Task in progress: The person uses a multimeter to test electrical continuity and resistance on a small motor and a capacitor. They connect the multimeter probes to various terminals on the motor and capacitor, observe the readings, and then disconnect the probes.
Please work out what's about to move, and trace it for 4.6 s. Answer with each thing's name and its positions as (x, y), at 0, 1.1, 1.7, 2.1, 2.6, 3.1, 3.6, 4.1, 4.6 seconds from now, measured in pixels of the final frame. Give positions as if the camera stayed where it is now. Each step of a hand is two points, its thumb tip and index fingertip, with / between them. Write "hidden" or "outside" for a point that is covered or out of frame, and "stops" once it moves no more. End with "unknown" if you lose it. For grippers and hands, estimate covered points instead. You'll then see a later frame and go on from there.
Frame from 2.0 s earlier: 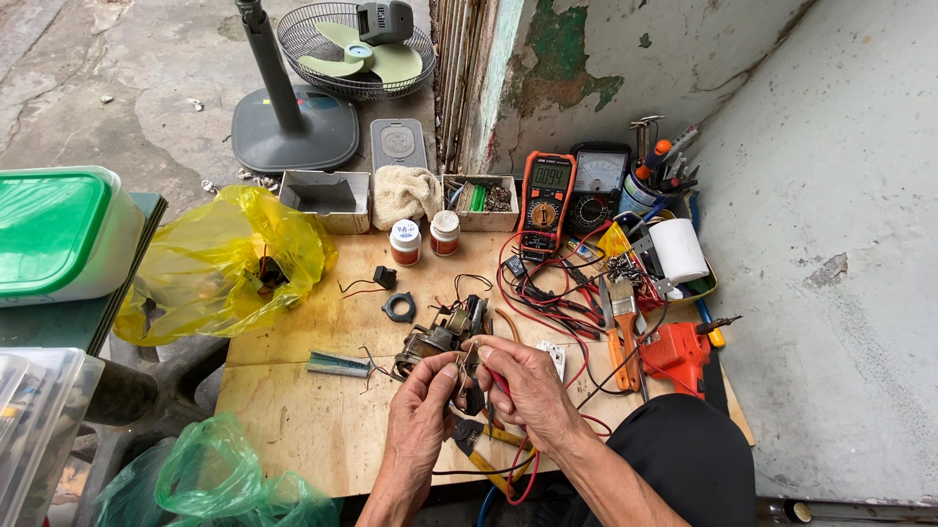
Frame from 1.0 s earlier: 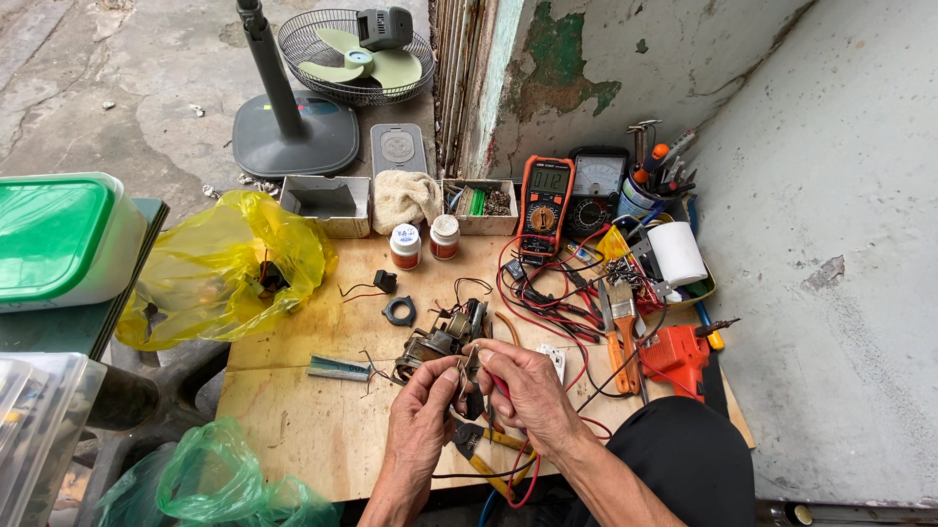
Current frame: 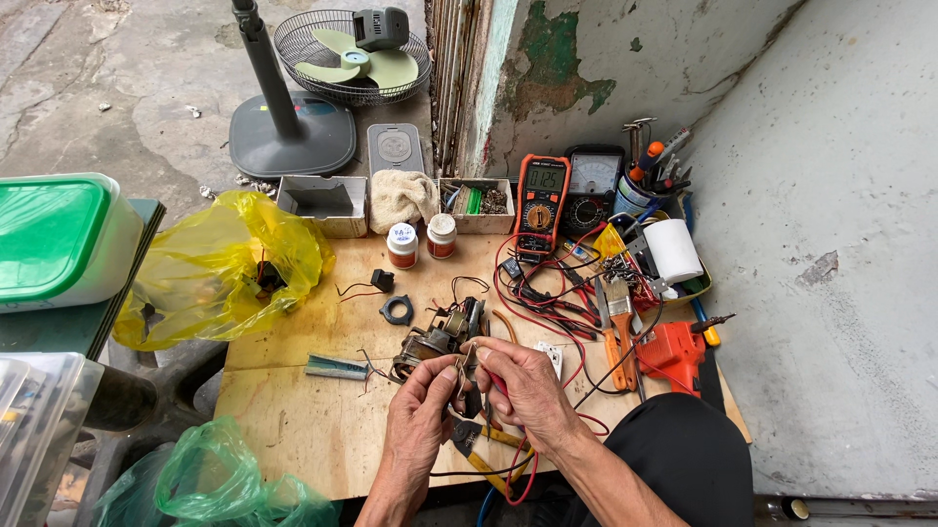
small black capacitor with wires: (471, 401) (472, 401) (472, 402) (473, 403) (474, 403) (467, 399) (450, 371) stops
red multimeter probe: (498, 385) (498, 385) (498, 386) (499, 385) (498, 385) (510, 378) (509, 403) (511, 415) (514, 415)
black multimeter probe: hidden hidden hidden hidden hidden (430, 405) (419, 431) stops
left hand: (452, 370)/(463, 363) (453, 371)/(465, 365) (454, 371)/(466, 366) (454, 372)/(465, 366) (455, 373)/(465, 367) (425, 367)/(430, 354) (393, 368)/(405, 359) stops
right hand: (482, 356)/(460, 345) (483, 357)/(461, 346) (482, 356)/(460, 349) (483, 357)/(461, 349) (482, 357)/(463, 344) (499, 332)/(475, 335) (469, 375)/(463, 369) (463, 374)/(460, 363) (466, 371)/(466, 362)

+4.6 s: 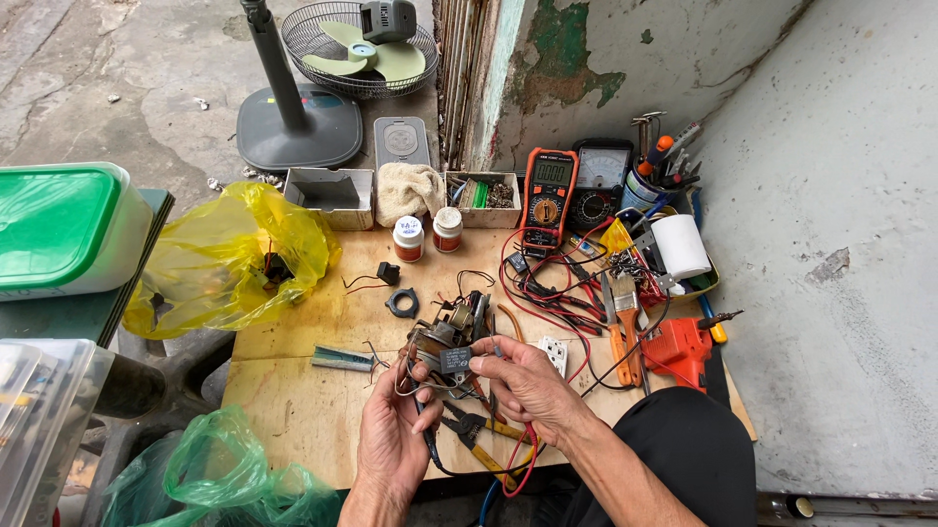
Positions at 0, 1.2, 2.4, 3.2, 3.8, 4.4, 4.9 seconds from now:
small black capacitor with wires: (454, 359) (443, 354) (444, 357) (460, 369) (469, 383) (436, 419) (415, 383)
red multimeter probe: (519, 408) (491, 381) (494, 374) (510, 384) (508, 391) (512, 359) (512, 359)
black multimeter probe: (425, 425) (431, 419) (430, 421) (430, 397) (416, 391) (402, 385) (366, 375)
left hand: (401, 361)/(413, 350) (421, 351)/(454, 345) (426, 358)/(443, 342) (479, 387)/(457, 350) (492, 399)/(466, 344) (439, 362)/(442, 356) (403, 350)/(407, 345)
right hand: (472, 364)/(472, 356) (463, 374)/(459, 349) (467, 365)/(461, 346) (477, 351)/(475, 359) (481, 355)/(479, 376) (540, 318)/(533, 307) (465, 405)/(487, 416)

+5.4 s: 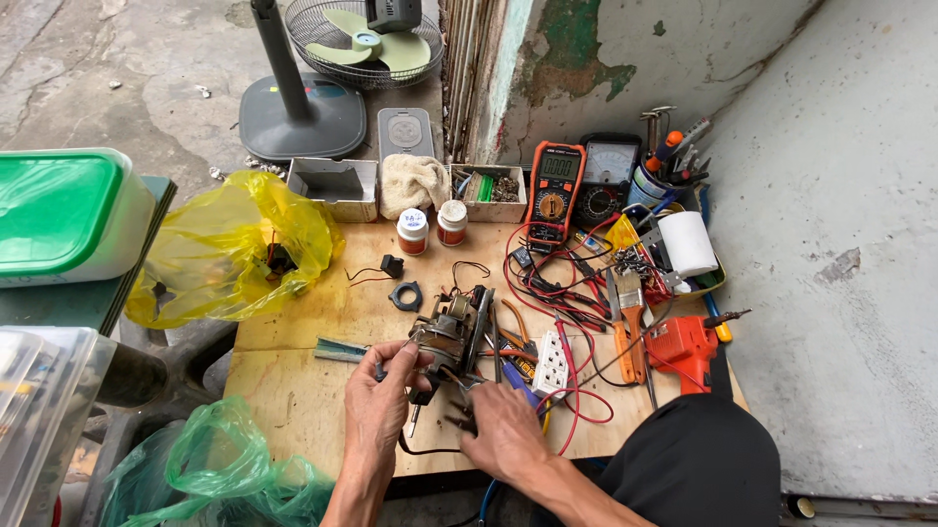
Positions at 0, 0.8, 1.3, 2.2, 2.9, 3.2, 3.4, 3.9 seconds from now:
small black capacitor with wires: (421, 394) (440, 398) hidden hidden hidden hidden hidden (451, 406)
black multimeter probe: (378, 372) (391, 373) (413, 378) (399, 375) (393, 375) (401, 375) stops
yellow-handled wire stripper: (472, 423) (496, 345) (522, 313) (480, 365) (476, 377) (483, 373) (486, 371) (478, 373)
left hand: (413, 346)/(416, 351) (424, 340)/(432, 340) (453, 347)/(462, 359) (443, 350)/(448, 342) (436, 351)/(438, 350) (438, 353)/(441, 348) (440, 352)/(447, 344) (437, 347)/(449, 351)
right hand: (463, 434)/(471, 400) (479, 362)/(463, 365) (483, 344)/(486, 323) (470, 379)/(460, 353) (466, 388)/(462, 354) (471, 383)/(473, 355) (475, 377)/(477, 360) (468, 380)/(463, 375)

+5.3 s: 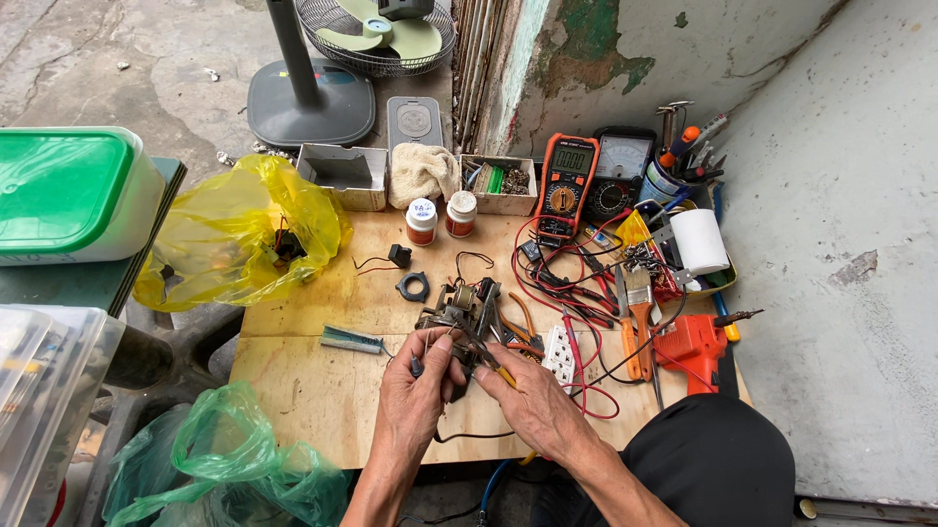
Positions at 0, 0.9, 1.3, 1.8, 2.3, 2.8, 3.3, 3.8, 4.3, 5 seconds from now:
small black capacitor with wires: (456, 391) hidden hidden (459, 392) (462, 393) (437, 373) hidden hidden hidden hidden
black multimeter probe: (416, 367) (418, 370) (421, 369) (403, 367) (402, 366) (406, 368) (377, 386) (396, 379) (403, 359) (452, 330)
yellow-handled wire stripper: (490, 362) (488, 371) (492, 366) (540, 308) (510, 339) (520, 322) (543, 303) (553, 309) (569, 312) (569, 312)
left hand: (446, 339)/(458, 339) (442, 345)/(441, 346) (445, 345)/(448, 351) (437, 336)/(455, 334) (437, 336)/(454, 338) (426, 342)/(424, 313) (378, 323)/(396, 315) (401, 320)/(418, 309) (433, 321)/(432, 367) (473, 242)/(494, 249)
right hand: (478, 371)/(471, 356) (474, 381)/(462, 354) (476, 372)/(479, 355) (524, 321)/(522, 346) (498, 347)/(502, 342) (509, 334)/(518, 322) (529, 314)/(519, 312) (554, 331)/(543, 320) (575, 340)/(595, 325) (577, 287)/(566, 269)

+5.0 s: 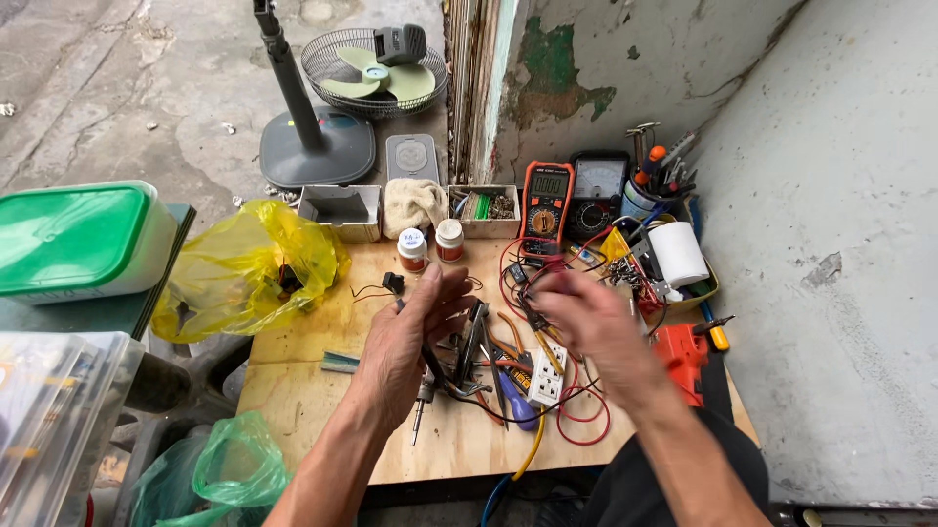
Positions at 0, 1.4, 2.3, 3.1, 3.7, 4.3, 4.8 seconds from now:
red multimeter probe: (509, 366) (486, 273) (474, 291) (461, 299) (483, 281) (502, 327) (503, 295)
black multimeter probe: (424, 348) (471, 295) (457, 296) (450, 310) (452, 319) (469, 341) (474, 363)
left hand: (437, 267)/(463, 273) (416, 281)/(411, 263) (436, 282)/(439, 272) (432, 282)/(431, 276) (433, 285)/(430, 281) (445, 296)/(442, 290) (468, 318)/(467, 318)
right hand: (539, 303)/(531, 287) (466, 281)/(458, 280) (458, 301)/(460, 323) (444, 311)/(443, 321) (480, 290)/(478, 267) (486, 285)/(478, 300) (482, 296)/(484, 306)

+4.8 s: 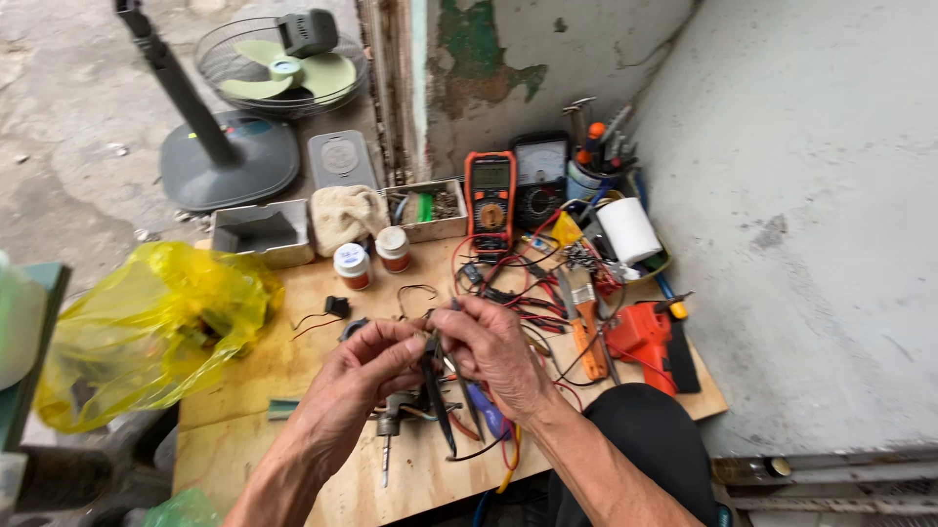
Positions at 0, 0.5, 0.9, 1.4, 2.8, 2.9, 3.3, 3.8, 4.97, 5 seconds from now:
black multimeter probe: (437, 392) (480, 409) (465, 407) (474, 409) (465, 414) stops
gray pen-like tool with red tip: hidden hidden hidden hidden (659, 368) (652, 365) (655, 353) (671, 326) (557, 230) (550, 222)
left hand: (422, 344)/(421, 342) (477, 352)/(480, 354) (467, 354)/(466, 354) (478, 360)/(479, 361) (468, 364)/(467, 367) (469, 366)/(470, 368) stops
right hand: (434, 316)/(438, 327) (449, 303)/(447, 276) (633, 356)/(661, 346) (682, 351)/(661, 357) (647, 387)/(664, 382) (648, 381)/(651, 382) (646, 346)/(645, 342) (671, 340)/(668, 337) (561, 274)/(567, 242) (541, 278)/(533, 252)

